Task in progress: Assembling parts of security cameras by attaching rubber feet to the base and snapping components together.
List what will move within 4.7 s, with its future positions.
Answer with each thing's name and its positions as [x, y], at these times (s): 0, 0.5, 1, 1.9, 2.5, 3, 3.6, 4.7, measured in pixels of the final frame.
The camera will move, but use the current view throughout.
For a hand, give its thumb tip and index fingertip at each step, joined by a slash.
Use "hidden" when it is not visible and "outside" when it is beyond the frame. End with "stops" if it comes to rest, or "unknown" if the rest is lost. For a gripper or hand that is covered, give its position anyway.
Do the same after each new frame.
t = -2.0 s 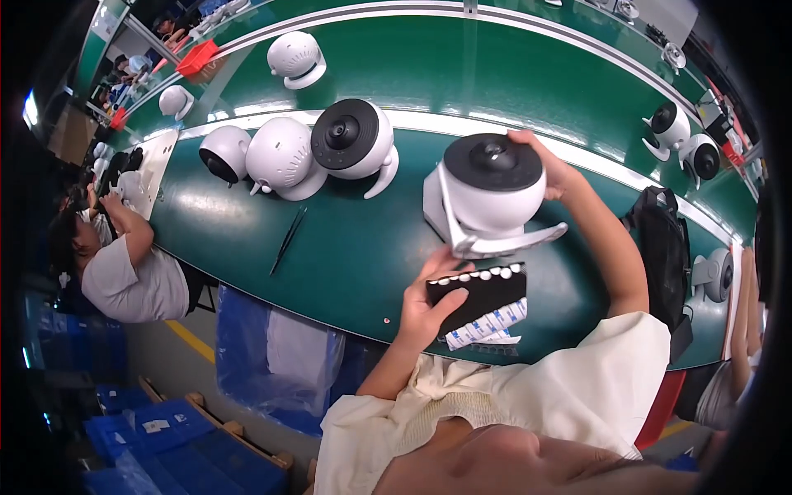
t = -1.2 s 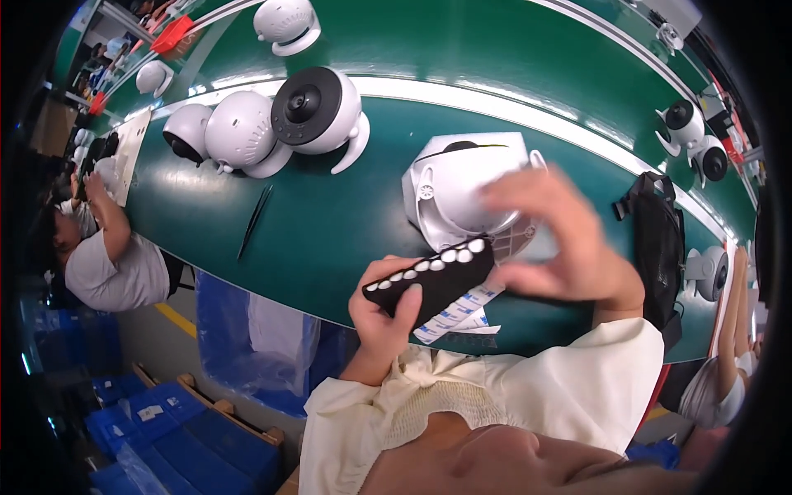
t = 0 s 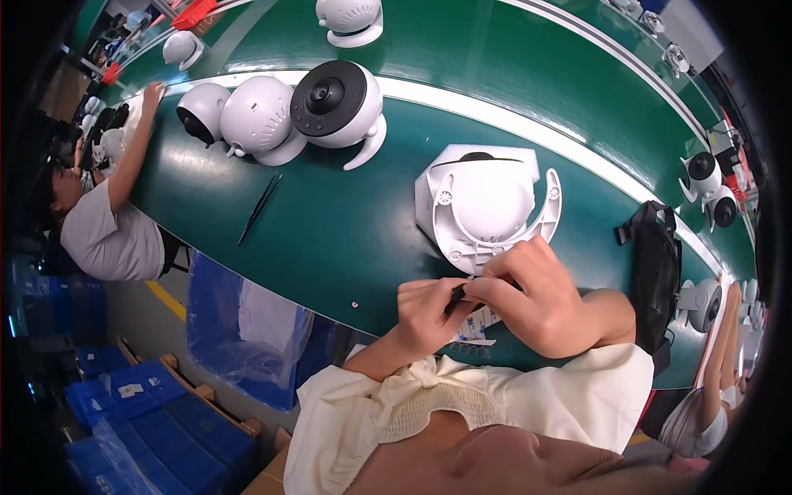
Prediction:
white dome security camera: [349, 16] [349, 16] [349, 16] [349, 16] [349, 16] [469, 20] [326, 12] [205, 166]
sheet of black adhesive rubber feet: [465, 307] [458, 301] [464, 298] [483, 296] [491, 292] stops
left hand: [474, 296]/[470, 288] [468, 287]/[456, 283] [459, 280]/[446, 279] [474, 291]/[459, 277] [483, 294]/[465, 280] stops
right hand: [492, 303]/[474, 289] [476, 293]/[467, 271] [483, 265]/[486, 259] [461, 204]/[457, 175] [504, 102]/[499, 2] [459, 17]/outside outside [230, 130]/[195, 126]

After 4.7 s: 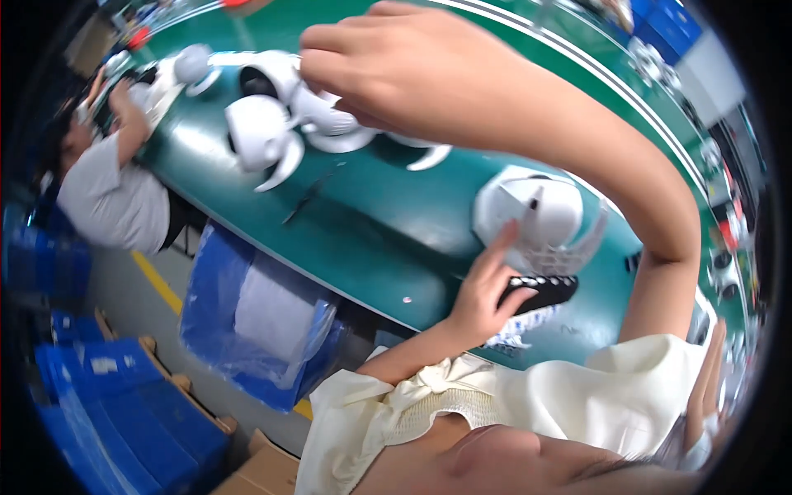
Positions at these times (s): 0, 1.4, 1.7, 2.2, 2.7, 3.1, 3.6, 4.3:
sheet of black adhesive rubber feet: [535, 297] [516, 306] [517, 306] [517, 315] [515, 305] [510, 308] [507, 315] [524, 326]
left hand: [527, 293]/[516, 279] [501, 298]/[494, 286] [501, 295]/[496, 285] [502, 312]/[489, 297] [500, 309]/[499, 296] [492, 312]/[488, 302] [499, 314]/[495, 301] [524, 334]/[528, 318]
right hand: [357, 96]/[328, 78] [595, 222]/[595, 219] [592, 232]/[599, 225] [561, 296]/[573, 269] [544, 308]/[548, 294] [548, 310]/[544, 290] [553, 290]/[561, 279] [526, 260]/[536, 241]

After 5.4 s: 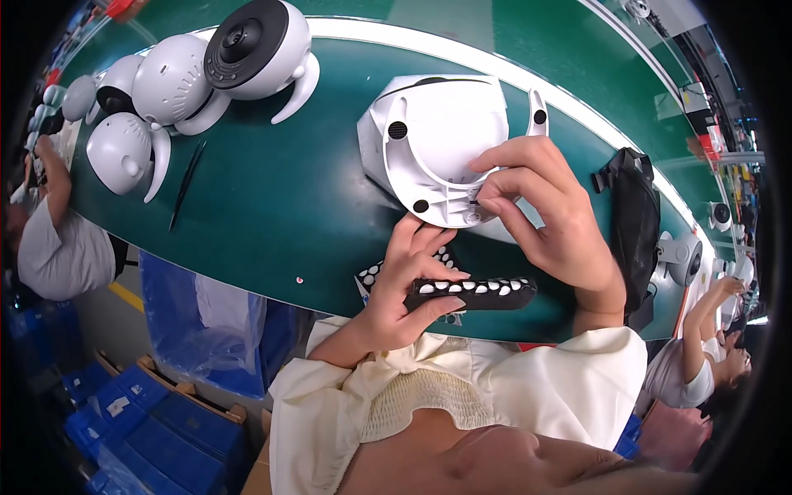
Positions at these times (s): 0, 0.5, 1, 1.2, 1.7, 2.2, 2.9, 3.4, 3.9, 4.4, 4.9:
white dome security camera: [455, 142] [456, 143] [460, 148] [460, 148] [460, 148] [460, 148] [455, 144] [457, 146] [454, 149] [433, 152] [433, 152]
sheet of black adhesive rubber feet: [464, 292] [463, 291] [461, 286] [426, 285] [425, 286] [420, 285] [454, 291] [447, 289] [427, 297] [432, 280] [451, 318]
round black rubber foot: hidden hidden hidden hidden hidden hidden [518, 196] [516, 193] [508, 197] [509, 178] [509, 178]
left hand: [459, 302]/[468, 274] [454, 304]/[461, 276] [457, 292]/[457, 266] [412, 284]/[394, 268] [422, 277]/[406, 265] [418, 271]/[401, 260] [455, 299]/[454, 276] [451, 294]/[443, 271] [423, 295]/[413, 269] [430, 273]/[417, 259] [447, 313]/[429, 303]
right hand: [493, 207]/[497, 192] [490, 199]/[493, 187] [501, 194]/[534, 186] [496, 280]/[504, 244] [489, 241]/[497, 240] [495, 267]/[501, 259] [528, 201]/[528, 194] [526, 202]/[526, 191] [506, 229]/[516, 193] [509, 245]/[507, 208] [491, 328]/[500, 310]

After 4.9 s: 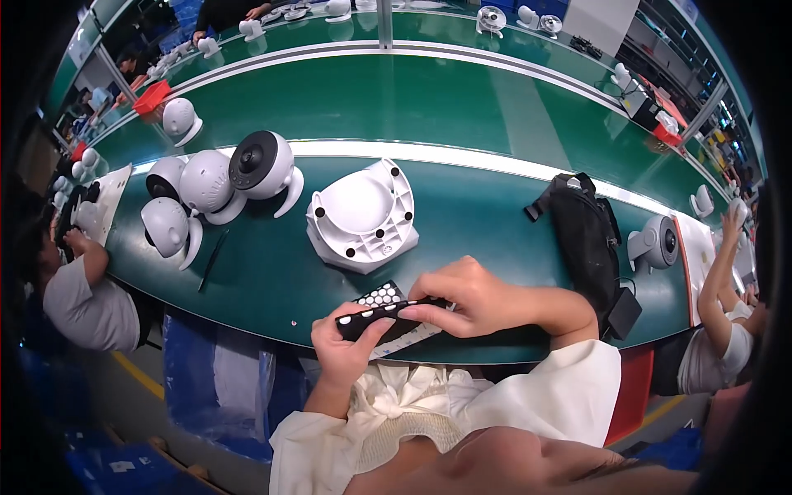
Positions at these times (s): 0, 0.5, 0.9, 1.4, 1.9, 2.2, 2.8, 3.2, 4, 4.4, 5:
white dome security camera: [360, 213] [360, 213] [360, 213] [360, 213] [352, 208] [349, 207] [344, 207] [360, 207] [480, 85] [468, 90] [477, 90]
round black rubber foot: hidden hidden hidden [427, 279] [398, 258] [395, 261] [396, 263] [393, 253] hidden hidden hidden
left hand: [388, 320]/[373, 313] [381, 317]/[369, 317] [381, 310]/[368, 312] [396, 333]/[385, 324] [395, 327]/[389, 312] [386, 325]/[382, 315] [382, 325]/[380, 313] [381, 303]/[379, 298] [357, 316]/[347, 308] [362, 316]/[357, 310] [361, 315]/[353, 313]
right hand: [414, 317]/[420, 305] [420, 308]/[416, 293] [423, 299]/[418, 276] [426, 288]/[431, 271] [404, 257]/[404, 248] [403, 255]/[400, 245] [404, 262]/[404, 251] [400, 191]/[400, 187] [454, 115]/[455, 115] [444, 129]/[464, 116] [459, 135]/[469, 122]

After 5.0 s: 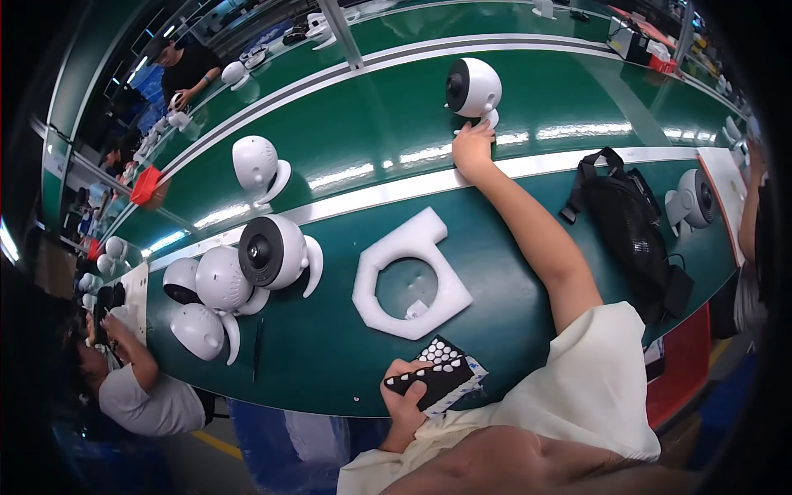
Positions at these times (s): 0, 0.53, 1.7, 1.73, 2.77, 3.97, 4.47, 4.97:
white dome security camera: [473, 90] [613, 98] stops
white dome security camera: [259, 166] [259, 166] [343, 112] [345, 109] [417, 271] [436, 282] [423, 267] [423, 267]
sheet of black adhesive rubber feet: [438, 375] [438, 373] [411, 376] [412, 377] [434, 393] [430, 386] [363, 401] [385, 390]
left hand: [420, 382]/[411, 377] [423, 380]/[416, 370] [373, 372]/[377, 364] [373, 372]/[379, 363] [382, 381]/[389, 376] [354, 393]/[371, 394] [359, 403]/[380, 373] [380, 395]/[366, 372]
right hand: [467, 140]/[473, 123] [431, 152]/[434, 145] [358, 89]/[354, 92] [360, 86]/[354, 90] [388, 225]/[381, 247] [391, 201]/[421, 209] [473, 434]/[449, 364] [426, 402]/[430, 349]

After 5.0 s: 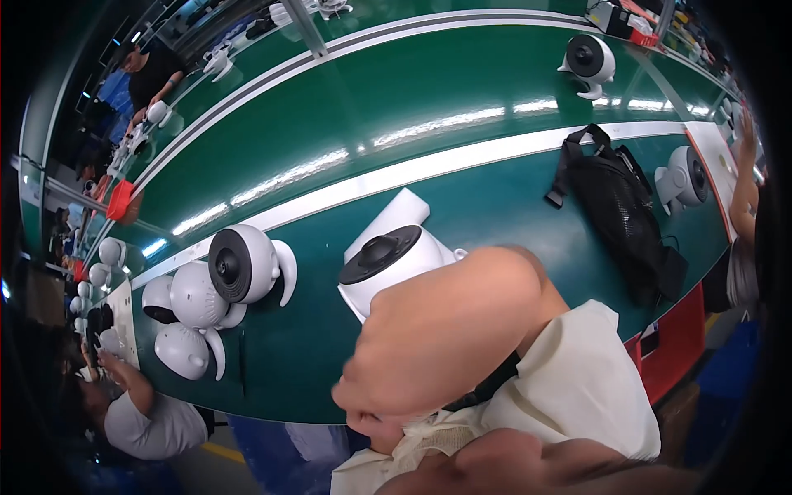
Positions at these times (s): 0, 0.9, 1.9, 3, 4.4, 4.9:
sheet of black adhesive rubber feet: [368, 403] [413, 372] [403, 377] [407, 382] [428, 383] [430, 383]
round black rubber foot: hidden hidden hidden hidden [390, 198] [361, 165]
left hand: [365, 407]/[349, 383] [394, 375]/[373, 365] [406, 361]/[394, 358] [411, 368]/[408, 373] [400, 388]/[409, 381] [401, 382]/[409, 376]
right hand: [399, 434]/[399, 377] [434, 361]/[365, 328] [419, 361]/[382, 354] [421, 381]/[403, 380] [426, 292]/[399, 198] [416, 183]/[374, 167]

